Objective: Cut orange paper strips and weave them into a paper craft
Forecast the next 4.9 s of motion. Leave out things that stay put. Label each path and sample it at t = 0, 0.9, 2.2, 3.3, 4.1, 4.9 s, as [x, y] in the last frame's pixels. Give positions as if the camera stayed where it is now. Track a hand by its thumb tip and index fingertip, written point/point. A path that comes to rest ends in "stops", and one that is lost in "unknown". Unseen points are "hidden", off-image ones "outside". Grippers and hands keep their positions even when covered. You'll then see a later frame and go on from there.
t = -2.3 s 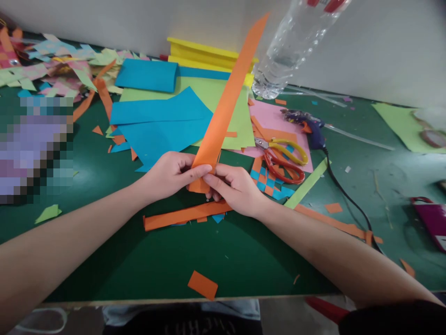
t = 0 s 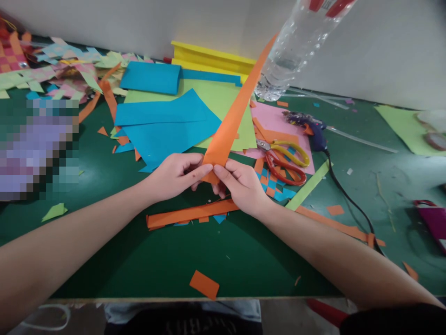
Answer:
wide orange paper strip: [233, 119] [232, 118] [227, 124] stops
left hand: [214, 167]/[199, 182] [213, 166]/[201, 182] [213, 167]/[206, 181] stops

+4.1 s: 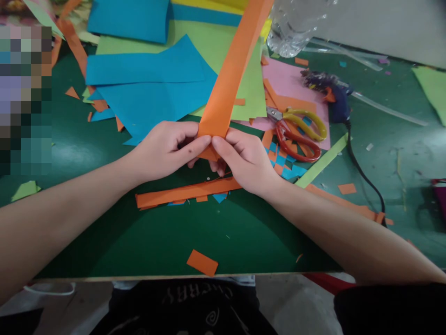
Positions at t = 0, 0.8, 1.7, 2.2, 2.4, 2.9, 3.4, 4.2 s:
wide orange paper strip: [231, 76] [231, 76] [235, 70] [239, 65] [245, 70] [241, 88] stops
left hand: [211, 139]/[204, 156] [212, 136]/[207, 156] [208, 133]/[197, 158] [208, 134]/[194, 158] [208, 129]/[194, 158] [213, 135]/[192, 157] [212, 133]/[191, 156] [207, 130]/[185, 151]
right hand: [211, 136]/[214, 157] [207, 140]/[211, 157] [208, 136]/[214, 159] [215, 136]/[222, 159] [219, 141]/[232, 163] [219, 145]/[240, 167] [217, 145]/[234, 171] [207, 149]/[226, 165]

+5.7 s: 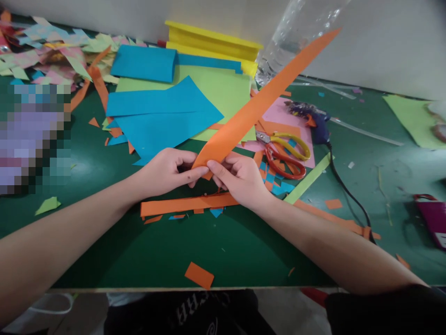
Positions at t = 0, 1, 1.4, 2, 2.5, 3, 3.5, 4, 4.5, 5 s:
wide orange paper strip: [251, 114] [261, 111] [250, 114] [247, 113] [246, 112] [245, 114] [241, 116] [234, 122] stops

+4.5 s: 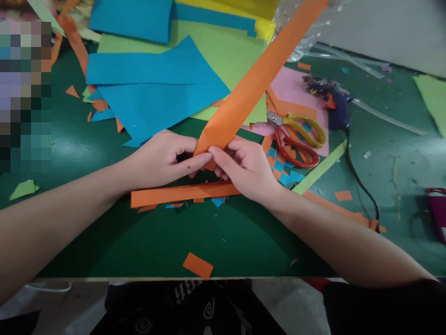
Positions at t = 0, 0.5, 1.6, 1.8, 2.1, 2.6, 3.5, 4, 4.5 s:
wide orange paper strip: [247, 93] [248, 92] [266, 80] [279, 69] [266, 79] [261, 88] [244, 107] [239, 103] [235, 106]
left hand: [214, 157]/[197, 174] [216, 158]/[196, 175] [210, 152]/[188, 173] [209, 155]/[187, 174] [211, 156]/[187, 175] [213, 164]/[184, 176] [208, 172]/[178, 185] [198, 166]/[172, 182] [202, 162]/[171, 177]
right hand: [207, 149]/[209, 160] [207, 150]/[208, 159] [210, 151]/[216, 169] [210, 152]/[221, 174] [211, 151]/[222, 175] [215, 146]/[225, 173] [213, 154]/[226, 177] [209, 154]/[231, 171] [208, 148]/[216, 165]

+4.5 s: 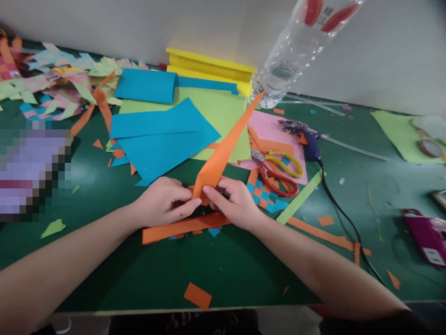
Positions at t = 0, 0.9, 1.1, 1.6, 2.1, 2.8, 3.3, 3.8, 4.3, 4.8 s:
wide orange paper strip: [222, 155] [213, 164] [209, 157] [207, 148] [202, 153] [198, 156] [196, 145] [196, 144] [199, 145] [207, 155]
left hand: [198, 200]/[173, 213] [199, 184]/[176, 202] [201, 185]/[180, 201] [201, 183]/[185, 200] [198, 180]/[181, 199] [193, 173]/[178, 193] [192, 169]/[187, 181] [193, 168]/[190, 179] [196, 170]/[197, 172] [201, 177]/[203, 180]
right hand: [203, 188]/[210, 200] [198, 193]/[205, 204] [197, 200]/[213, 209] [199, 202]/[211, 210] [199, 197]/[213, 208] [192, 206]/[207, 211] [191, 207]/[207, 209] [196, 200]/[207, 205] [191, 208]/[201, 203] [195, 203]/[199, 204]

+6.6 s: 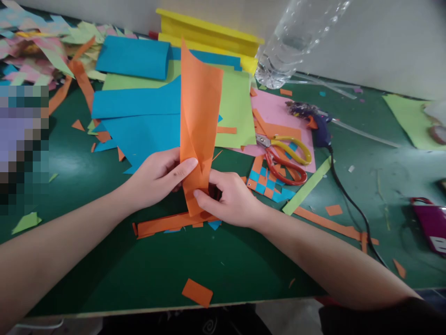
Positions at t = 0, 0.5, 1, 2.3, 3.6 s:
wide orange paper strip: [199, 132] [206, 130] [198, 124] [193, 130] [233, 97]
left hand: [198, 161]/[190, 176] [198, 163]/[193, 176] [196, 159]/[186, 177] [196, 154]/[196, 158] [207, 179]/[183, 187]
right hand: [198, 192]/[202, 196] [196, 194]/[209, 198] [198, 191]/[201, 196] [191, 185]/[196, 193] [207, 161]/[201, 167]

